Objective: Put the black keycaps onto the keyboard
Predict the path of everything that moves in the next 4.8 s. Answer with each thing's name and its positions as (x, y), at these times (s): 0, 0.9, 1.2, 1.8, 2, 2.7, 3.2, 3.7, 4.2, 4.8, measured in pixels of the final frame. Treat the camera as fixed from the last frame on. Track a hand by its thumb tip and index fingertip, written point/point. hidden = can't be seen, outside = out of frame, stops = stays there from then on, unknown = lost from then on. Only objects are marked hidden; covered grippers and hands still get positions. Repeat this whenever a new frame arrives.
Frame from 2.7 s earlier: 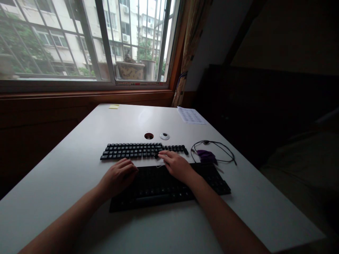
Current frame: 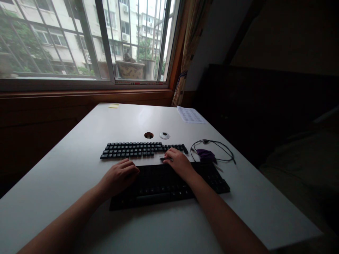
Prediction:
wide black keycap: (164, 159) (161, 159) (161, 160) (160, 159) (159, 155) stops
right hand: (165, 161)/(166, 160) (166, 159)/(163, 161) (165, 159)/(162, 159) (163, 162)/(159, 160) (161, 161)/(158, 156) (158, 161)/(156, 154) (159, 161)/(157, 154) (159, 162)/(156, 154) (161, 159)/(157, 153) (162, 157)/(157, 153)

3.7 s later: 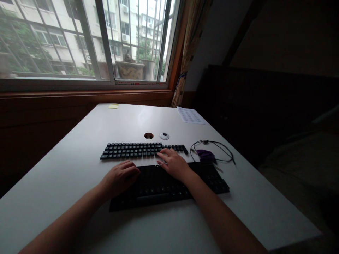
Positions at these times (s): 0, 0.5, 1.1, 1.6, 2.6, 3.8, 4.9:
wire keycap puller: (163, 164) (162, 165) (161, 165) (159, 165) (159, 165) (156, 168) hidden
right hand: (159, 162)/(156, 154) (161, 160)/(157, 154) (162, 157)/(157, 153) (161, 159)/(156, 154) (160, 159)/(157, 154) (156, 162)/(151, 156) (149, 155)/(148, 153)

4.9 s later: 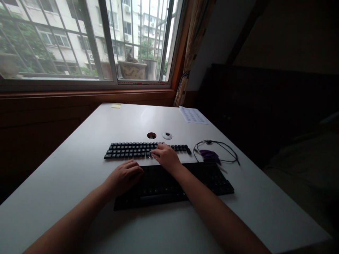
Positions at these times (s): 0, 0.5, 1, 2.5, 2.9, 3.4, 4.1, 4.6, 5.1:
wire keycap puller: hidden hidden hidden (165, 166) (164, 166) (164, 167) (196, 158) (220, 171) (224, 175)
right hand: (153, 155)/(151, 153) (153, 156)/(151, 155) (153, 156)/(151, 155) (168, 159)/(159, 153) (167, 159)/(159, 153) (166, 160)/(158, 154) (195, 147)/(191, 155) (216, 167)/(217, 174) (220, 172)/(220, 175)

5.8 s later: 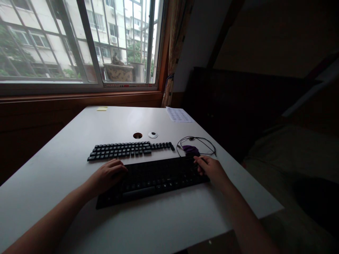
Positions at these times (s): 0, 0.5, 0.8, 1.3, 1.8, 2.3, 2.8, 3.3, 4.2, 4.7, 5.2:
wire keycap puller: (199, 163) (210, 167) (177, 176) (144, 190) (147, 179) (152, 184) (203, 163) (199, 163) (202, 164) (201, 163) (155, 156)
left hand: (124, 172)/(128, 173) (123, 173)/(128, 173) (123, 173)/(128, 171) (130, 187)/(134, 187) (128, 177)/(126, 182) (134, 194)/(129, 200) (130, 180)/(137, 173) (130, 182)/(138, 173) (130, 182)/(138, 174) (130, 182)/(138, 175) (129, 170)/(131, 165)
right hand: (195, 157)/(195, 163) (210, 157)/(206, 165) (178, 179)/(179, 182) (143, 193)/(138, 193) (157, 182)/(158, 180) (155, 186)/(153, 180) (199, 160)/(198, 162) (196, 160)/(195, 164) (200, 160)/(200, 167) (198, 160)/(197, 165) (150, 156)/(151, 162)

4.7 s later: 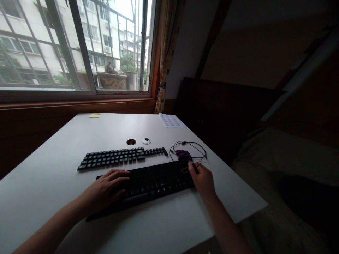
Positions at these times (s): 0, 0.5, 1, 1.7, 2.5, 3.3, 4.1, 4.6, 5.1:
wire keycap puller: (193, 167) (148, 161) (137, 171) (145, 168) (136, 185) (154, 162) (155, 162) (152, 161) (173, 149)
small black keycap: hidden (131, 166) (122, 172) (123, 172) (126, 179) (149, 159) (149, 159) (147, 157) (146, 156)
left hand: (123, 189)/(131, 181) (123, 177)/(124, 171) (124, 176)/(122, 173) (122, 176)/(121, 174) (126, 183)/(124, 180) (128, 185)/(131, 186) stops
right hand: (189, 164)/(189, 168) (143, 162)/(145, 167) (134, 171)/(135, 174) (142, 166)/(142, 173) (132, 184)/(127, 180) (151, 160)/(149, 157) (154, 161)/(149, 158) (152, 161)/(147, 157) (170, 142)/(165, 145)

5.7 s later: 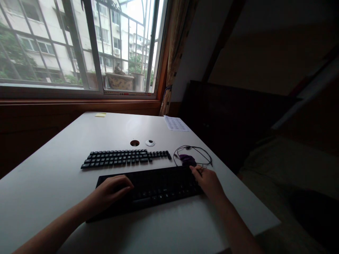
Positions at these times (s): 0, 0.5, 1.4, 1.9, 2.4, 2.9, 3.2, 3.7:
wire keycap puller: (198, 171) (199, 172) (148, 174) (146, 180) (142, 183) (140, 188) (139, 194) (149, 191)
left hand: (130, 188)/(132, 190) (130, 189)/(132, 190) (130, 186)/(131, 177) (129, 183)/(128, 181) (127, 181)/(127, 176) (126, 182)/(127, 171) (126, 184)/(128, 170) (124, 177)/(127, 167)
right hand: (192, 167)/(194, 176) (194, 167)/(196, 175) (147, 170)/(142, 174) (140, 180)/(135, 178) (137, 188)/(133, 180) (136, 196)/(129, 186) (135, 199)/(127, 190) (143, 191)/(137, 185)

